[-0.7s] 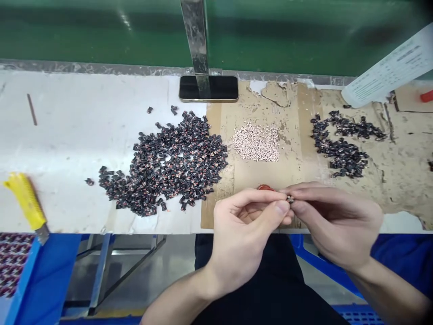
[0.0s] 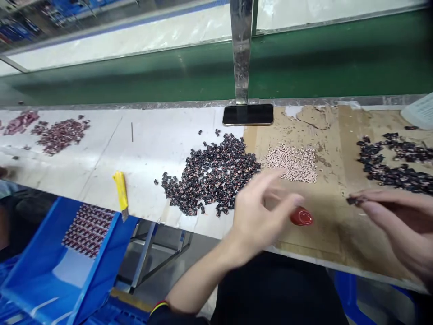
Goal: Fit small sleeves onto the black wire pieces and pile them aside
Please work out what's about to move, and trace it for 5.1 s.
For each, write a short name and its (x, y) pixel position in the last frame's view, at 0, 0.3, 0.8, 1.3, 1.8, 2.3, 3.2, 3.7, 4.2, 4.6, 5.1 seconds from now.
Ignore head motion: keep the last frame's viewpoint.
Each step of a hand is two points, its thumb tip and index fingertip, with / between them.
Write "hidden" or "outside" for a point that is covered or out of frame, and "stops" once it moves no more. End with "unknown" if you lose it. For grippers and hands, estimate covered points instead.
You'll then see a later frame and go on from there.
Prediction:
black wire piece: (373, 187) (387, 176) hidden hidden hidden hidden hidden hidden hidden hidden hidden
black wire piece: hidden hidden (236, 167) (257, 185) hidden hidden (274, 196) (316, 222) (319, 226) (320, 224) (365, 192)
small copper sleeve: hidden hidden hidden hidden hidden hidden (314, 224) (332, 223) (324, 227) (320, 222) hidden
left hand: (295, 192)/(283, 172) (239, 169)/(244, 169) (239, 169)/(240, 157) (259, 181)/(247, 186) (321, 200)/(329, 197) (303, 203)/(307, 205) (271, 198)/(273, 196) (313, 223)/(319, 220) (316, 226)/(322, 223) (318, 222)/(320, 222) (256, 188)/(256, 177)

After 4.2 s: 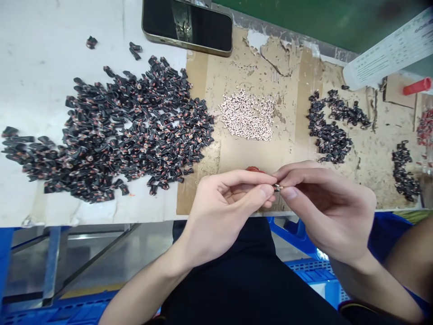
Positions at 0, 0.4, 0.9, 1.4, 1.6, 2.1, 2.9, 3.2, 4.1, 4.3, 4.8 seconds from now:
black wire piece: (276, 188) (278, 186) (306, 148) hidden hidden hidden hidden hidden hidden hidden hidden
black wire piece: hidden hidden hidden hidden hidden (182, 135) hidden hidden (224, 154) (241, 166) (274, 186)
small copper sleeve: hidden hidden hidden hidden hidden hidden hidden hidden (262, 183) (277, 184) (284, 187)
left hand: (272, 188)/(281, 185) (276, 184)/(278, 183) (205, 150)/(205, 134) (186, 142)/(192, 138) (179, 138)/(188, 135) (189, 141)/(192, 124) (265, 163)/(279, 158) (264, 164)/(277, 165) (226, 161)/(228, 151) (236, 171)/(247, 164) (271, 188)/(272, 180)
right hand: (280, 190)/(280, 189) (274, 192)/(281, 187) (310, 148)/(310, 143) (254, 125)/(250, 117) (249, 120)/(239, 123) (258, 115)/(248, 114) (273, 165)/(285, 148) (274, 166)/(279, 158) (269, 186)/(260, 184) (277, 186)/(275, 184) (281, 187)/(281, 187)

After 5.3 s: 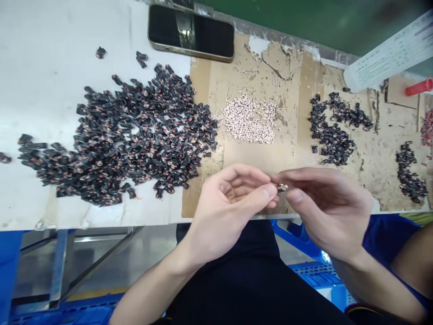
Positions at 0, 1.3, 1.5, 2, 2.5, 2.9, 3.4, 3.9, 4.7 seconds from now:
black wire piece: hidden (198, 140) (208, 140) hidden hidden hidden (230, 165) (243, 174) (276, 189)
small copper sleeve: hidden hidden hidden hidden hidden (278, 181) (268, 186) (276, 187) (282, 189)
left hand: (278, 188)/(268, 186) (200, 130)/(200, 127) (222, 140)/(214, 134) (278, 181)/(292, 181) (272, 180)/(284, 184) (270, 184)/(281, 188) (232, 169)/(236, 164) (243, 175)/(247, 172) (284, 196)/(274, 182)
right hand: (281, 191)/(289, 179) (284, 127)/(275, 131) (289, 129)/(284, 132) (278, 178)/(281, 178) (276, 180)/(282, 175) (273, 183)/(275, 183) (275, 187)/(272, 187) (278, 189)/(277, 188) (281, 195)/(282, 190)

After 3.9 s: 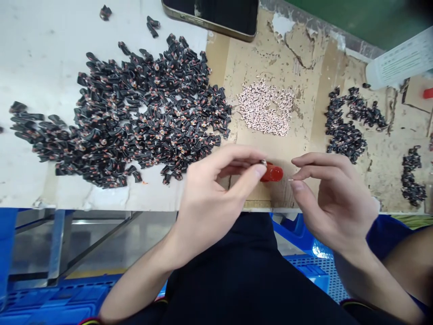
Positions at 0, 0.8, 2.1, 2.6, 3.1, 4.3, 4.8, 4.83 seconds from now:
black wire piece: (263, 163) (298, 181) (322, 185) (327, 191) (347, 210) (355, 220) (349, 218) (350, 218)
small copper sleeve: (291, 181) (303, 182) (322, 182) (327, 188) (344, 205) (356, 216) (349, 214) (350, 214)
left hand: (262, 165)/(269, 162) (307, 190)/(296, 174) (319, 181)/(312, 178) (301, 202)/(348, 201) (310, 222)/(385, 228) (319, 234)/(390, 246) (340, 239)/(377, 252) (340, 240)/(379, 254)
right hand: (293, 183)/(294, 181) (300, 188)/(306, 183) (303, 193)/(352, 171) (303, 201)/(354, 186) (325, 217)/(366, 216) (338, 232)/(400, 215) (331, 222)/(384, 219) (332, 222)/(385, 220)

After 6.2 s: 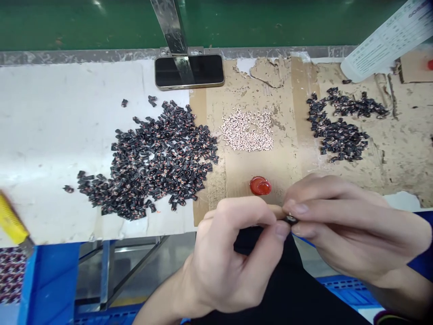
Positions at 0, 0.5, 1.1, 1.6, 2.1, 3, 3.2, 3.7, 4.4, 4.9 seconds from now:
black wire piece: (290, 219) (284, 210) (288, 189) hidden hidden hidden hidden hidden hidden hidden
black wire piece: hidden hidden hidden hidden (197, 159) hidden hidden hidden (226, 173) (267, 193)
small copper sleeve: hidden hidden hidden hidden hidden hidden hidden hidden (267, 193) (292, 189)
left hand: (285, 233)/(285, 223) (278, 220)/(266, 217) (261, 195)/(241, 175) (214, 162)/(216, 161) (210, 159)/(211, 156) (262, 177)/(275, 173) (260, 178)/(272, 176) (274, 189)/(281, 190) (228, 179)/(229, 171) (266, 195)/(269, 191)
right hand: (286, 223)/(290, 214) (279, 212)/(285, 206) (288, 188)/(301, 174) (322, 137)/(325, 135) (253, 133)/(246, 140) (267, 177)/(279, 157) (271, 175)/(274, 162) (280, 183)/(278, 182) (275, 196)/(262, 192) (292, 190)/(290, 190)

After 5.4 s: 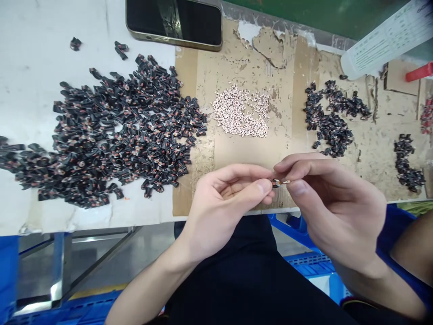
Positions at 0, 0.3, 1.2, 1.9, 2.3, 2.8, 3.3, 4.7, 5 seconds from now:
black wire piece: hidden hidden hidden hidden (171, 107) (231, 133) hidden (220, 159) (259, 181)
small copper sleeve: hidden hidden hidden hidden hidden (285, 112) hidden (259, 182) (287, 178)
left hand: (271, 184)/(273, 178) (270, 185)/(271, 180) (288, 177)/(275, 173) (194, 132)/(202, 136) (177, 111)/(169, 97) (228, 141)/(237, 127) (273, 162)/(288, 166) (219, 165)/(229, 158) (260, 183)/(264, 173)
right hand: (285, 183)/(287, 182) (280, 186)/(280, 184) (275, 188)/(296, 174) (260, 125)/(256, 116) (242, 115)/(234, 121) (277, 117)/(281, 111) (281, 157)/(289, 144) (267, 186)/(259, 183) (288, 178)/(286, 180)

